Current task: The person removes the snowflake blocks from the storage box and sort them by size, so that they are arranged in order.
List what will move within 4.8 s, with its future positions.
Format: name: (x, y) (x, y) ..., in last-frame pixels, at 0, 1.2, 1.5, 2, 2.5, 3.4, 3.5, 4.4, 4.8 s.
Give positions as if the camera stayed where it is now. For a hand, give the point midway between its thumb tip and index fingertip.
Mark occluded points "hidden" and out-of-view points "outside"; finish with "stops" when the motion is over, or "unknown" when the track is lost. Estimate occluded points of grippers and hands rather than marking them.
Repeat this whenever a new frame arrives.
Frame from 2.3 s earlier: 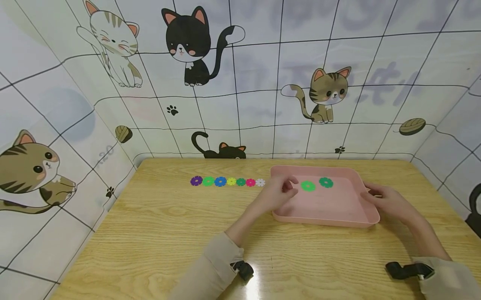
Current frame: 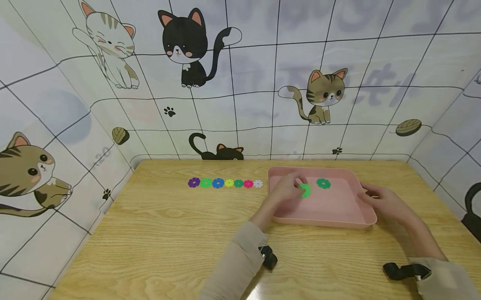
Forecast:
light green snowflake block: (304, 190) (264, 176) (247, 176) (217, 176) (187, 178) (181, 181) stops
left hand: (308, 188) (267, 172) (250, 173) (219, 174) (189, 175) (182, 179) (182, 180) (182, 176) (194, 171)

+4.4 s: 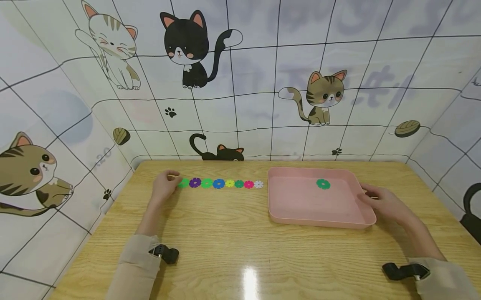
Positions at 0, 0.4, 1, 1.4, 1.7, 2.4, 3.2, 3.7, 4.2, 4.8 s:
dark green snowflake block: (323, 184) (323, 184) (323, 184) (323, 184) (323, 184) (323, 184) (323, 184) (322, 187) (320, 192) (320, 194)
left hand: (183, 176) (195, 172) (230, 175) (254, 178) (274, 182) (310, 191) (325, 189) (327, 189) (326, 192) (327, 194)

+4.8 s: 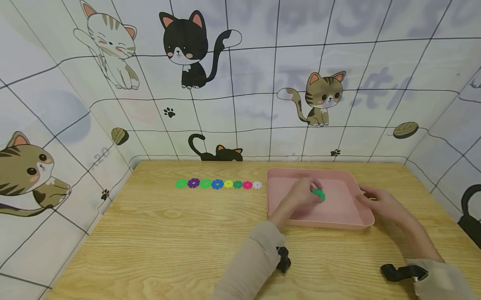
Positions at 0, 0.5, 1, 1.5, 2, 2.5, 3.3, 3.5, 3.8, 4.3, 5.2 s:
dark green snowflake block: (319, 195) (311, 195) (301, 187) (277, 181) (249, 179) (213, 177) (170, 180) (167, 183) (167, 183) (170, 182) (171, 183)
left hand: (325, 195) (317, 193) (306, 184) (281, 178) (252, 176) (217, 173) (171, 178) (169, 179) stops

